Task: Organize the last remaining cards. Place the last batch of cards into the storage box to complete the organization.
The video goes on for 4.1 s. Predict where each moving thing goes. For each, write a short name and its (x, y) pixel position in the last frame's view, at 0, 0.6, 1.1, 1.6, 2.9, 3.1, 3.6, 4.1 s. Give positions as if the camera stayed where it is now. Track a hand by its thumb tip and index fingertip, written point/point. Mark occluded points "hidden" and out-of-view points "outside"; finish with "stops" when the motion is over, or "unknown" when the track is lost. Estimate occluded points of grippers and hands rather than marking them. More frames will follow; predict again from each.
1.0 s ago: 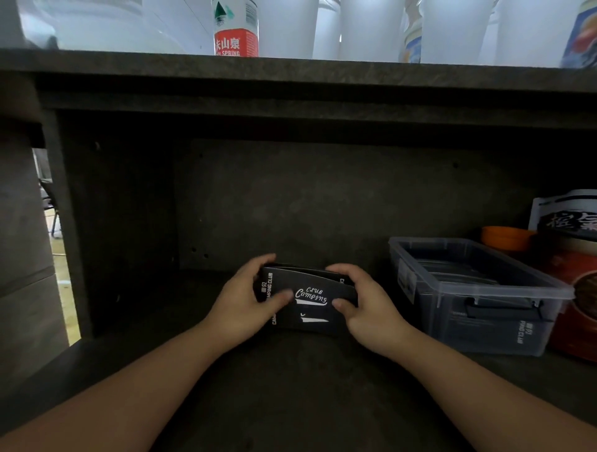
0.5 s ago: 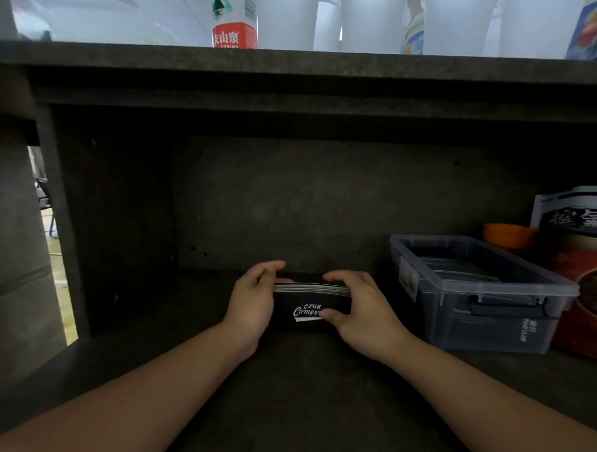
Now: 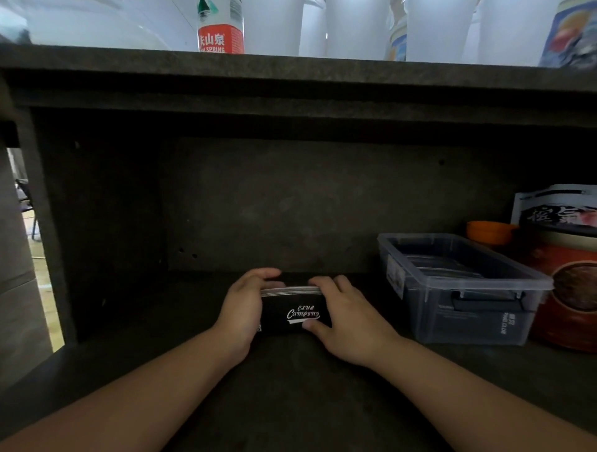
stack of black cards with white lettering: (298, 310) (296, 310) (297, 311) (291, 314) (466, 271) (478, 303) (477, 312) (475, 312)
left hand: (262, 275)/(282, 268) (251, 261)/(283, 282) (269, 259)/(288, 284) (228, 245)/(251, 258) (223, 248)/(244, 255) (225, 250)/(245, 256) (227, 250)/(249, 258) (233, 250)/(257, 264)
right hand: (300, 321)/(305, 275) (307, 299)/(301, 286) (307, 301)/(306, 276) (294, 303)/(288, 286) (461, 267)/(447, 269) (470, 298)/(459, 299) (469, 301)/(465, 296) (436, 276)/(437, 273)

